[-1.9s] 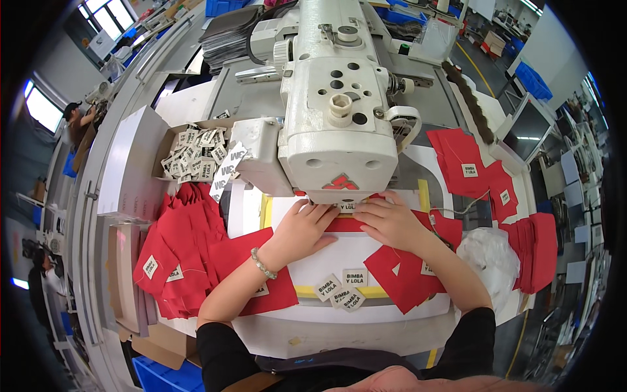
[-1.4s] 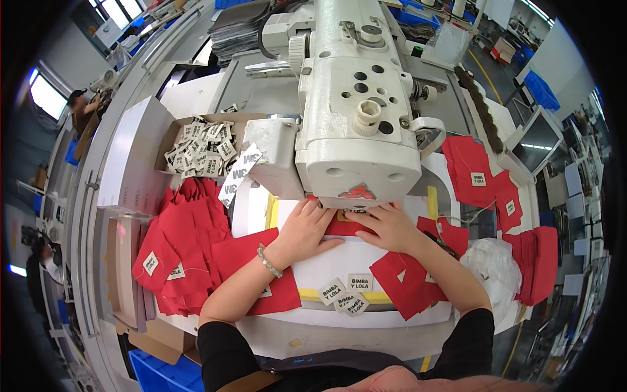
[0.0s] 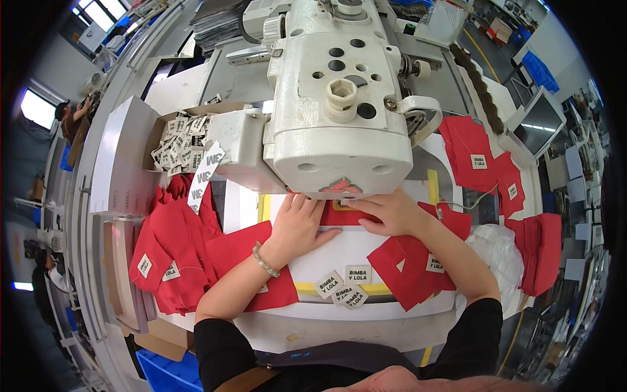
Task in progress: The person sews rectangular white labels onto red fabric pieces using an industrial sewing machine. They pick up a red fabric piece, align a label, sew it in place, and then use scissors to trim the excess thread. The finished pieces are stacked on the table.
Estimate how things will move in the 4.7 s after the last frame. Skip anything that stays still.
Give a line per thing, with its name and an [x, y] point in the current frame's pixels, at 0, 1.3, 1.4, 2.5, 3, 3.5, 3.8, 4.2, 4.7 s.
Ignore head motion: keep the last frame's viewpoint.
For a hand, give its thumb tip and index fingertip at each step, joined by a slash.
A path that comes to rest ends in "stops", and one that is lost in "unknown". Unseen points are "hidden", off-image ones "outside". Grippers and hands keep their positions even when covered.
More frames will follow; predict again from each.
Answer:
red fabric piece with white label: [343, 213] [335, 196] [334, 197] [333, 207] [337, 213] [346, 214] [348, 214] [344, 213] [336, 212]
left hand: [337, 230]/[324, 193] [326, 216]/[318, 183] [325, 215]/[317, 183] [307, 213]/[302, 195] [313, 210]/[313, 203] [328, 211]/[340, 202] [327, 213]/[339, 204] [321, 209]/[339, 202] [321, 210]/[336, 201]
right hand: [363, 222]/[352, 205] [355, 204]/[346, 189] [356, 203]/[345, 189] [360, 223]/[349, 213] [361, 226]/[356, 216] [364, 229]/[360, 216] [363, 227]/[360, 214] [361, 226]/[358, 215] [357, 227]/[356, 219]

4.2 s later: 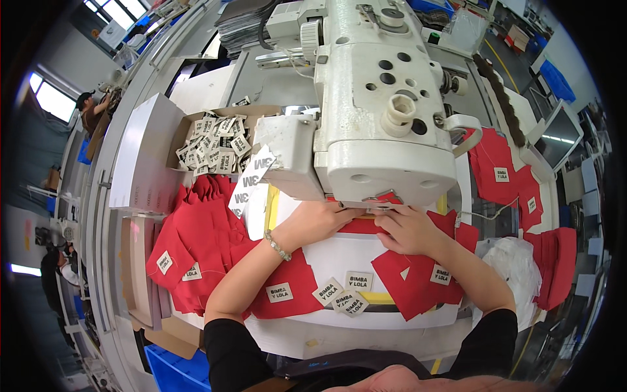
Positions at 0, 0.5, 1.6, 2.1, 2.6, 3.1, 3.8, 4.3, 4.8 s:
red fabric piece with white label: [366, 221] [358, 220] [363, 208] [375, 212] [379, 211] [373, 231] [372, 236] stops
black thread snips: hidden hidden hidden hidden hidden [464, 250] [461, 241] [478, 232] [440, 229]
left hand: [344, 217]/[362, 210] [344, 218]/[359, 209] [336, 213]/[342, 202] [339, 229]/[343, 212] [349, 226]/[346, 215] [337, 263]/[345, 252] [326, 267]/[342, 257] [324, 266]/[342, 256] [331, 266]/[344, 257]
right hand: [382, 235]/[379, 224] [378, 236]/[378, 229] [388, 225]/[393, 218] [408, 227]/[409, 225] [407, 224]/[409, 221] [410, 266]/[404, 260] [463, 251]/[469, 238] [481, 244]/[481, 230] [433, 238]/[433, 216]

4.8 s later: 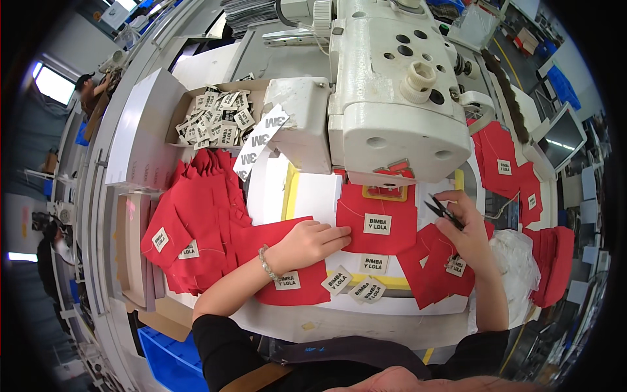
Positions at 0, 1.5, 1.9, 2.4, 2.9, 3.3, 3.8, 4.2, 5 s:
red fabric piece with white label: [377, 219] [303, 237] [305, 238] [297, 242] [301, 243] [299, 242] [298, 240] [300, 240] [285, 247]
black thread snips: [446, 213] [369, 224] [358, 218] [420, 223] [439, 236] [440, 236] [448, 236] [460, 234] [458, 246]
left hand: [333, 247]/[347, 237] [286, 292]/[291, 284] [285, 294]/[291, 286] [286, 284]/[279, 274] [306, 277]/[318, 262] [299, 280]/[299, 271] [287, 274]/[279, 260] [281, 292]/[286, 282] [264, 295]/[273, 282]
right hand: [438, 222]/[438, 200] [386, 229]/[376, 215] [370, 226]/[364, 214] [423, 224]/[421, 207] [439, 236]/[441, 218] [440, 237]/[441, 218] [448, 233]/[450, 216] [460, 233]/[463, 217] [456, 245]/[461, 229]

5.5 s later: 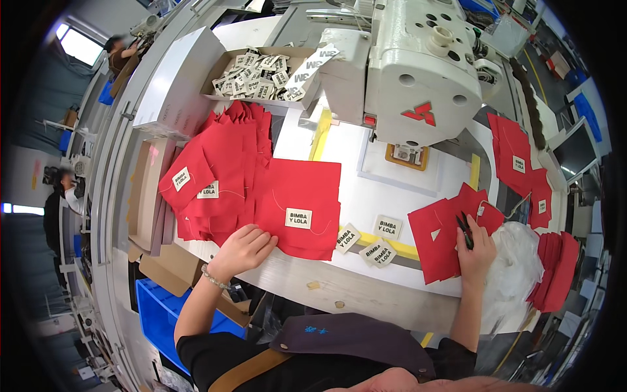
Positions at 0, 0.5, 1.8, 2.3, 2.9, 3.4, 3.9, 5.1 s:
red fabric piece with white label: [301, 205] [256, 160] [205, 174] stops
red fabric piece with white label: [306, 253] [258, 181] hidden hidden hidden hidden hidden hidden
black thread snips: [465, 230] [465, 229] [477, 242] stops
small white backing sheet: hidden hidden hidden hidden [515, 281] [501, 304] [435, 249] [404, 168]
left hand: [264, 246]/[274, 237] [216, 179]/[224, 167] [330, 209]/[342, 204] [346, 218]/[361, 213] [355, 226]/[368, 222] [362, 231]/[374, 228] [403, 241]/[414, 223] [378, 210]/[394, 169]
right hand: [461, 230]/[470, 216] [459, 229]/[469, 215] [555, 276]/[559, 272] [509, 285]/[515, 279] [496, 294]/[505, 291] [492, 302]/[495, 307] [432, 257]/[438, 256] [416, 193]/[417, 177]

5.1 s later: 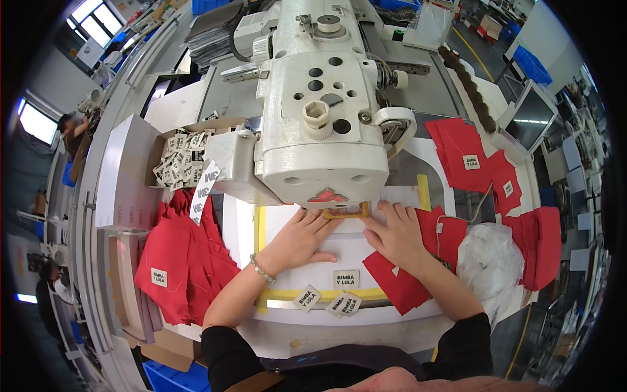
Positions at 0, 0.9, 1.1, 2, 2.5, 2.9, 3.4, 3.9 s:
plain red fabric piece: [546, 246] [546, 246] [546, 246] [548, 246] [550, 242] [554, 246] [420, 207] [410, 219]
left hand: [335, 261]/[340, 217] [348, 264]/[336, 212] [343, 260]/[335, 212] [358, 295]/[371, 261] [372, 294]/[392, 263] [381, 283]/[397, 258] [366, 239]/[381, 234] [372, 240]/[383, 234]
right hand: [369, 233]/[365, 218] [367, 232]/[363, 212] [376, 251]/[379, 224] [538, 277]/[540, 273] [541, 273]/[541, 274] [547, 266]/[552, 265] [404, 221]/[408, 218] [392, 252]/[405, 230]

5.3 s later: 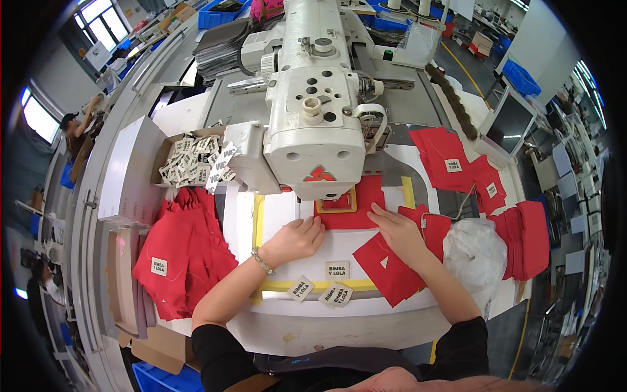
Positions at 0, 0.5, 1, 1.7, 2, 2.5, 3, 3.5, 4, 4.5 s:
plain red fabric piece: [349, 206] [330, 212] [333, 216] stops
left hand: [310, 236]/[318, 225] [302, 235]/[303, 222] [307, 239]/[303, 223] [305, 239]/[303, 228] [305, 241]/[304, 230] [304, 241]/[304, 233] [303, 240]/[303, 233] [301, 239]/[302, 232] [302, 239]/[301, 232] [303, 240]/[305, 228]
right hand: [382, 228]/[373, 215] [369, 226]/[362, 214] [369, 229]/[364, 217] [370, 229]/[364, 218] [370, 230]/[364, 218] [373, 229]/[367, 220] [378, 226]/[377, 223] [374, 227]/[376, 225] stops

